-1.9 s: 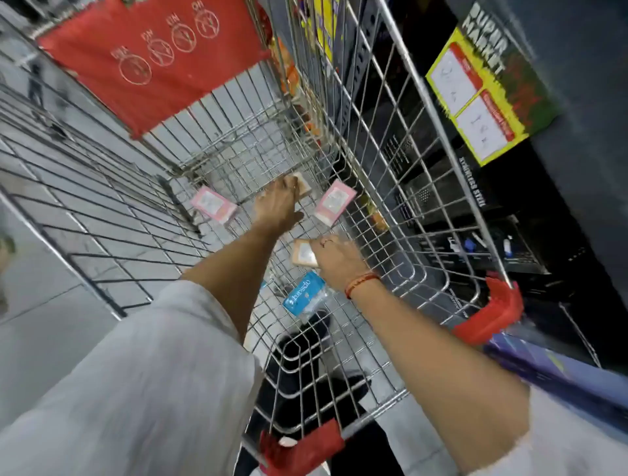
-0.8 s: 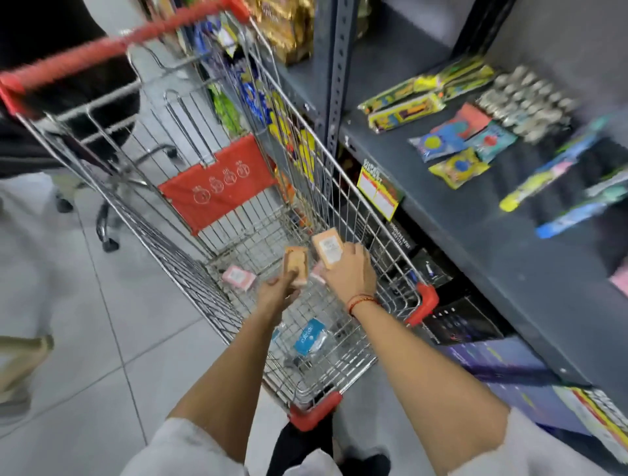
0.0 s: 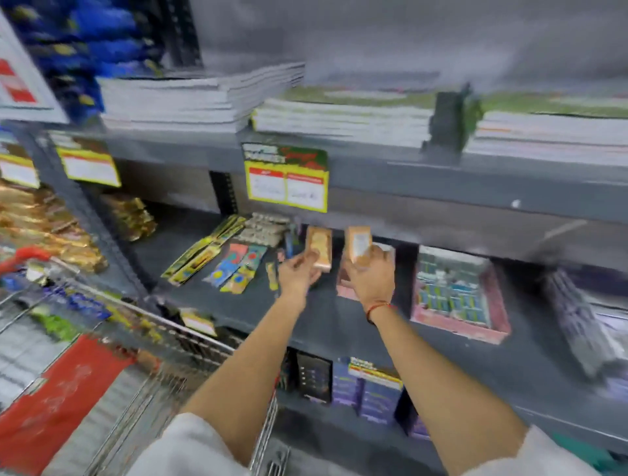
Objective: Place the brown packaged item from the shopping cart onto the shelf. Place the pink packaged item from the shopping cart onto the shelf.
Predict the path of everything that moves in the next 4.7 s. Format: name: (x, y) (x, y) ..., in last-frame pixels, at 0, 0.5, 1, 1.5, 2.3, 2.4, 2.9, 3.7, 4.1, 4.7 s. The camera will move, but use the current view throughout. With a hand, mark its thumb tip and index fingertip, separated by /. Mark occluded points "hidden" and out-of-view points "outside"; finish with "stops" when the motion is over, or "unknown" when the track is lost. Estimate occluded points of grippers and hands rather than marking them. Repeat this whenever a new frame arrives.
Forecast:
brown small packet: (319, 247) (358, 262) (354, 259) (352, 264) stops
brown small packet: (359, 244) (375, 266) (375, 261) (372, 267) stops
pink small packet: hidden hidden hidden hidden hidden hidden hidden outside outside (156, 463)
pink small packet: (207, 410) (207, 410) (207, 410) (207, 410) (207, 410) (207, 410) (207, 410) (204, 407) (203, 407) (205, 427)
left hand: (317, 256)/(315, 258) (353, 268)/(353, 274) (349, 274)/(355, 263) (338, 280)/(353, 265) (178, 294)/(163, 270) (146, 330)/(129, 306) (116, 446)/(86, 428) (137, 467)/outside (139, 470)/outside (158, 470)/outside
right hand: (343, 262)/(360, 263) (376, 264)/(387, 269) (366, 275)/(379, 248) (377, 283)/(376, 252) (212, 280)/(220, 252) (184, 315)/(188, 286) (165, 404)/(163, 378) (189, 428)/(208, 397) (193, 428)/(206, 395) (211, 407)/(223, 409)

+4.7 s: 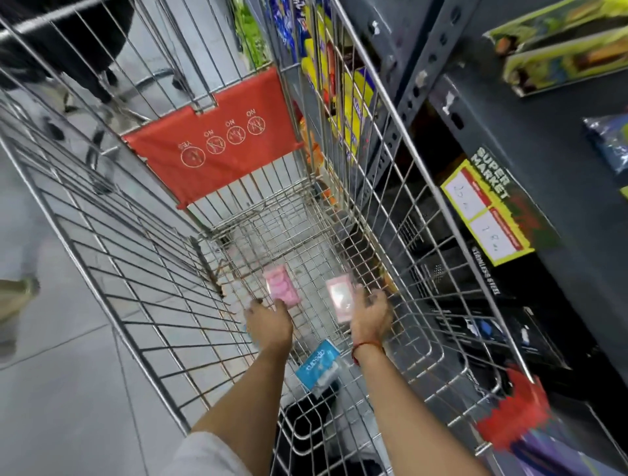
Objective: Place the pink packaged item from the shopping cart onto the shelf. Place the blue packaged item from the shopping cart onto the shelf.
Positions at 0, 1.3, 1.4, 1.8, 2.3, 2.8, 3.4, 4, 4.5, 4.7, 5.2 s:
pink small packet: (281, 286) (278, 268) (278, 258) (342, 182) outside outside outside stops
pink small packet: (341, 297) (340, 281) (342, 271) (507, 180) hidden outside outside stops
blue striped packet: (263, 334) (263, 334) (263, 334) hidden hidden hidden hidden hidden hidden hidden (273, 348)
left hand: (280, 296)/(262, 304) (295, 286)/(282, 292) (295, 279)/(281, 284) (390, 241)/(329, 211) unknown
right hand: (361, 285)/(368, 292) (330, 301)/(350, 283) (332, 294)/(356, 276) (463, 257)/(546, 225) unknown

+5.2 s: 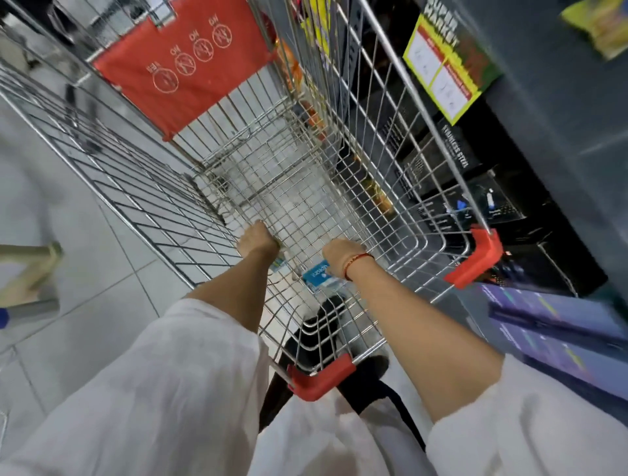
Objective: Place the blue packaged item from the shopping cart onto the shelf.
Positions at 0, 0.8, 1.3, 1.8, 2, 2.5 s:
blue packet with label: (320, 275) outside hidden outside outside outside
blue striped packet: (276, 259) (482, 82) hidden outside outside outside
left hand: (274, 246)/(261, 234) (428, 88)/(396, 92) unknown
right hand: (329, 270)/(330, 259) (570, 224)/(599, 177) outside outside outside outside

